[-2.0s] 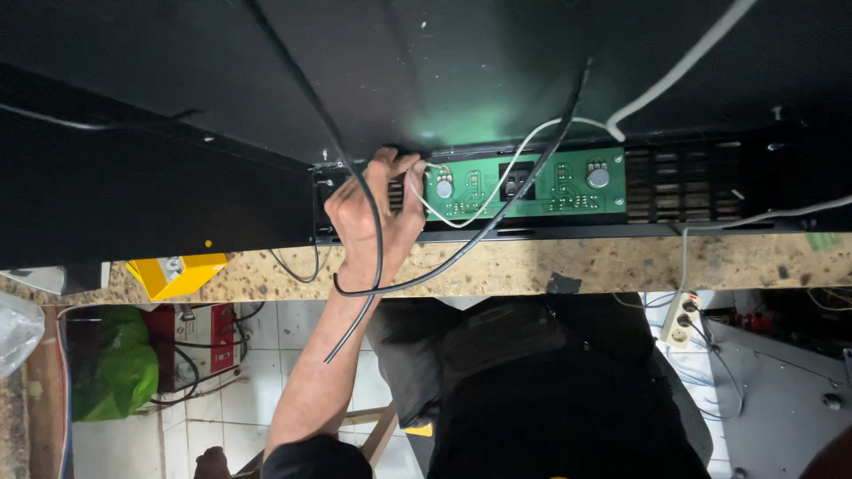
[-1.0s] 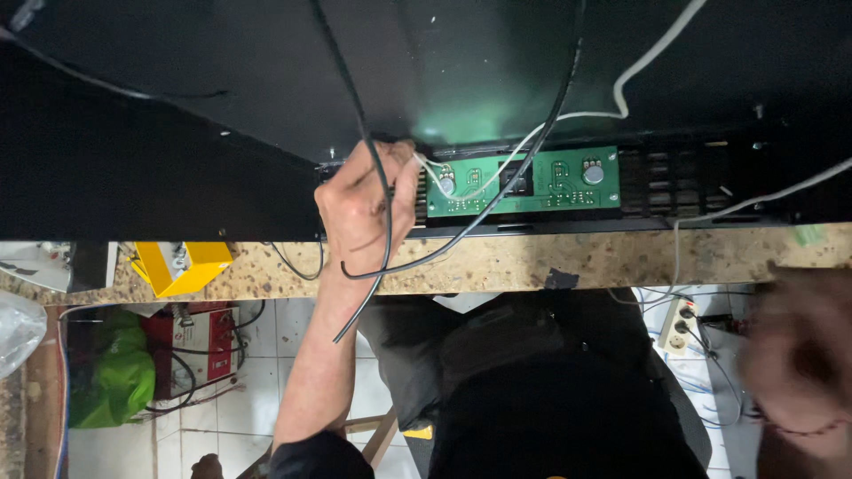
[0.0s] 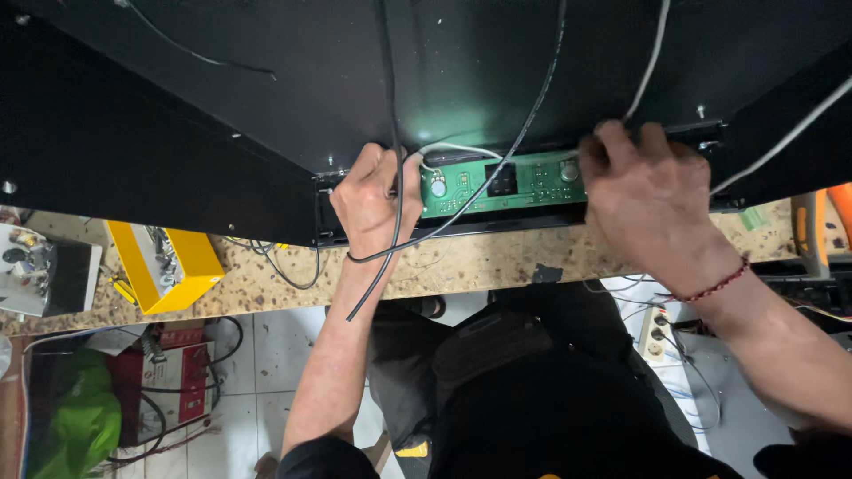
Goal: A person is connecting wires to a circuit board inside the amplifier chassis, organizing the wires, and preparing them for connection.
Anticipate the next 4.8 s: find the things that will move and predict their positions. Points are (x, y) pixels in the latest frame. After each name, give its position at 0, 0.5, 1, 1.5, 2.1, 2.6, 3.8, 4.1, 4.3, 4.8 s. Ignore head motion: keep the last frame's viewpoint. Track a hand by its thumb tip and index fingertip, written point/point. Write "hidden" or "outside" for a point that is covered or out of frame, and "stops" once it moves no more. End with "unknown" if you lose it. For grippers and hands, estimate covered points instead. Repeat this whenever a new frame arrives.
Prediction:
white wire soldered to the circuit board: (631, 112) (577, 150) (583, 136) (583, 133) (577, 136) (608, 121) (628, 121) (643, 112) (636, 111) (661, 111)
left hand: (413, 153)/(391, 190) (424, 178)/(448, 158) (405, 182)/(422, 168) (388, 189)/(428, 152) (391, 182)/(422, 159) (390, 204)/(439, 146) (489, 188)/(502, 165) (508, 198)/(508, 155) (532, 189)/(538, 146) (524, 205)/(543, 152)
right hand: (605, 168)/(594, 149) (632, 141)/(628, 171) (620, 145)/(625, 157) (635, 139)/(632, 167) (620, 150)/(600, 148) (614, 168)/(571, 150) (572, 184)/(518, 144) (621, 165)/(583, 130) (636, 169)/(597, 135) (636, 173)/(619, 143)

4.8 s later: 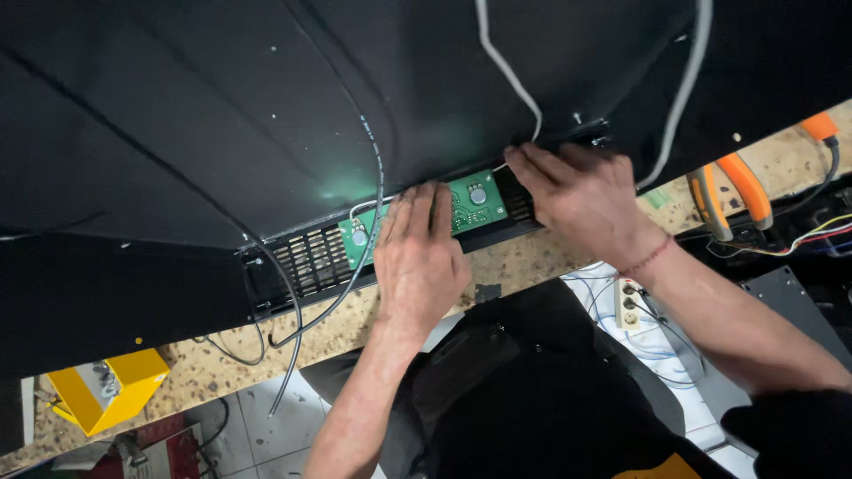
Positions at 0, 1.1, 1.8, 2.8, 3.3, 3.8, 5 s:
white wire soldered to the circuit board: (537, 133) (519, 143) stops
white wire with a free end: (646, 181) (561, 210) (471, 274) (501, 234) (430, 239) (475, 233) (482, 249)
small cigarette lighter: hidden hidden hidden hidden hidden (634, 276) (522, 319)
left hand: (442, 240)/(446, 188) (528, 333)/(550, 316) (476, 359)/(481, 338) (441, 324)/(446, 315) (440, 331)/(449, 316) (462, 317)/(471, 317) (495, 330)/(499, 322)
right hand: (538, 187)/(515, 164) (584, 269)/(617, 267) (567, 341)/(554, 337) (662, 209)/(666, 202) (661, 194)/(687, 221) (642, 284)/(624, 302) (528, 296)/(511, 338)

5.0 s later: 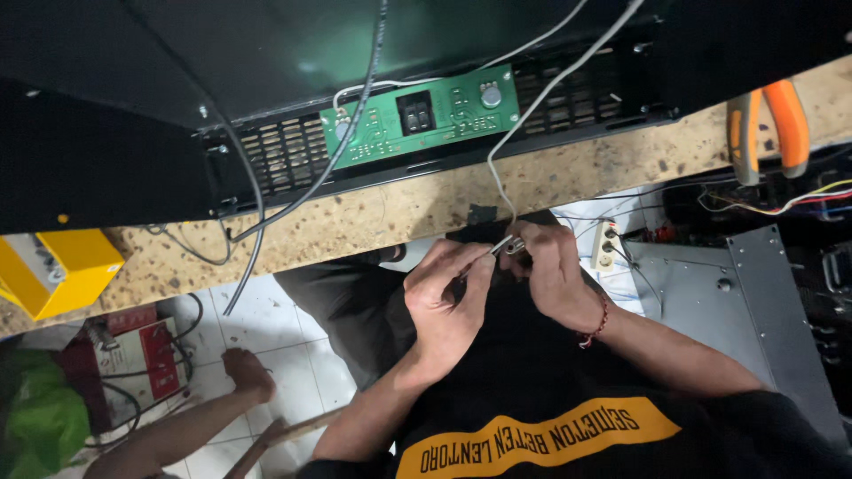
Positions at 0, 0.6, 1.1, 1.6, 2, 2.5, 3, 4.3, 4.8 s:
white wire with a free end: (490, 158) (494, 158) (493, 157) (494, 157) (527, 156) (473, 129) (444, 118) (642, 43) (420, 45)
small cigarette lighter: (515, 247) (535, 244) (534, 240) (534, 239) (533, 233) (446, 190) (419, 173) (699, 103) (425, 239)
left hand: (486, 255)/(493, 246) (515, 248)/(519, 239) (514, 250)/(519, 244) (514, 250)/(518, 241) (509, 215)/(516, 213) (388, 190)/(393, 189) (377, 186)/(379, 181) (470, 223)/(471, 193) (594, 123)/(601, 136)
right hand: (526, 223)/(500, 266) (553, 217)/(527, 260) (554, 217)/(526, 262) (551, 210)/(524, 252) (542, 211)/(525, 257) (447, 163)/(437, 221) (415, 151)/(417, 205) (750, 91)/(661, 101) (471, 198)/(461, 232)

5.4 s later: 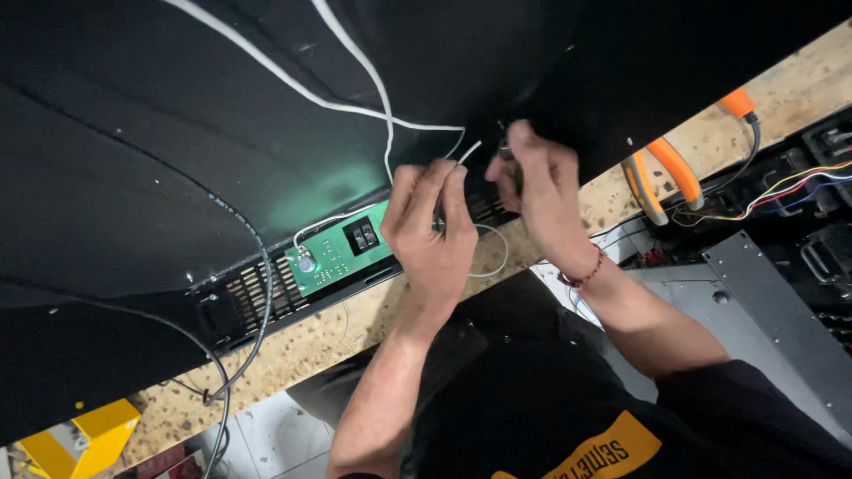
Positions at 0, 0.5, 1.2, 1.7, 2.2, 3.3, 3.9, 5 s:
left hand: (453, 164)/(463, 165) (480, 144)/(488, 142) (492, 140)/(497, 138) (492, 140)/(500, 139) (492, 141)/(500, 139) (491, 141)/(498, 141) (487, 140)/(492, 139) (484, 145)/(497, 163)
right hand: (520, 123)/(487, 176) (516, 127)/(484, 173) (527, 133)/(510, 149) (516, 127)/(502, 145) (521, 129)/(508, 145) (518, 133)/(497, 151) (525, 130)/(509, 141) (517, 135)/(499, 160)

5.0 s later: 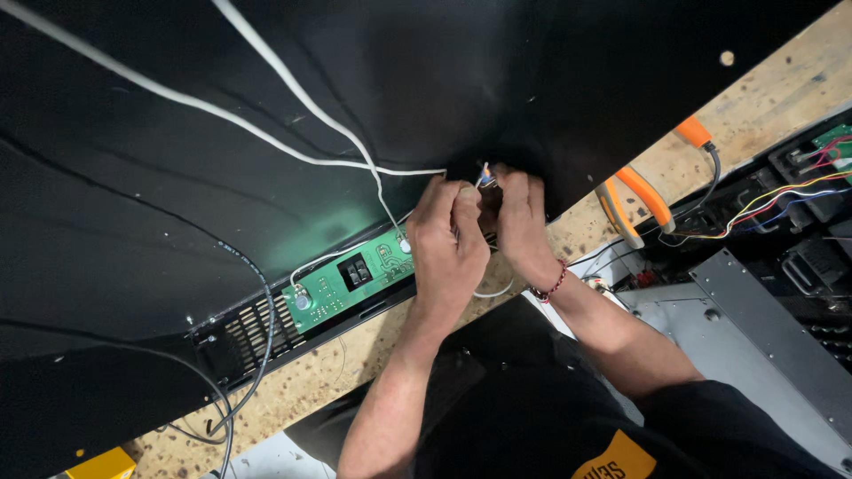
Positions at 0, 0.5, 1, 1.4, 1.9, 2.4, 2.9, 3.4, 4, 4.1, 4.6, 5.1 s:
white wire with a free end: (381, 194) (387, 192) (382, 172) (403, 183) (403, 185) (471, 254) (397, 276) (407, 286) (407, 271) (406, 272) (403, 280) (396, 290)
small cigarette lighter: (490, 188) (488, 188) (510, 223) hidden hidden hidden hidden hidden hidden hidden hidden hidden
left hand: (463, 186)/(477, 202) (465, 187)/(479, 205) (457, 192)/(467, 201) (453, 251)/(465, 255) (444, 290)/(465, 301) (416, 369)/(422, 390) (403, 324)/(415, 327) (404, 338)/(420, 358) (402, 348)/(413, 348) (397, 350)/(408, 349) (395, 357)/(393, 351) (384, 359)/(379, 359)
right hand: (497, 173)/(482, 195) (505, 172)/(489, 202) (540, 206)/(510, 221) (586, 198)/(587, 187) (493, 296)/(494, 283) (597, 326)/(606, 331) (530, 339)/(526, 324) (434, 322)/(434, 328) (435, 332)/(428, 320) (425, 330)/(418, 323) (402, 333)/(401, 350) (396, 353)/(379, 351)

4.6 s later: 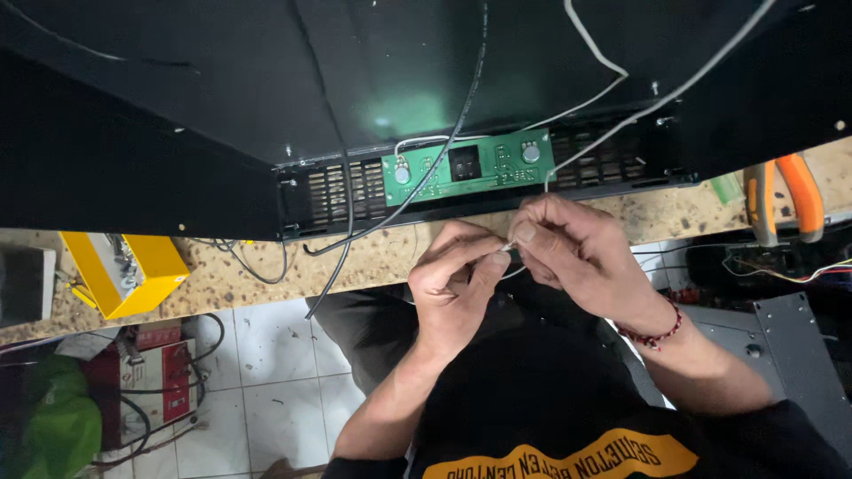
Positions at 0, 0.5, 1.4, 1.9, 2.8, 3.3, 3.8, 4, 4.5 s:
left hand: (506, 250)/(508, 243) (496, 248)/(496, 244) (472, 240)/(480, 236) (469, 245)/(480, 242) (460, 253)/(462, 242) (454, 255)/(470, 249) (456, 253)/(471, 250) (464, 256)/(474, 249) (476, 256)/(481, 244)
right hand: (523, 229)/(513, 246) (524, 242)/(510, 233) (504, 234)/(491, 220) (499, 220)/(481, 225) (490, 242)/(481, 248) (484, 246)/(466, 237) (480, 245)/(473, 231) (478, 241)/(473, 235) (488, 239)/(488, 238)

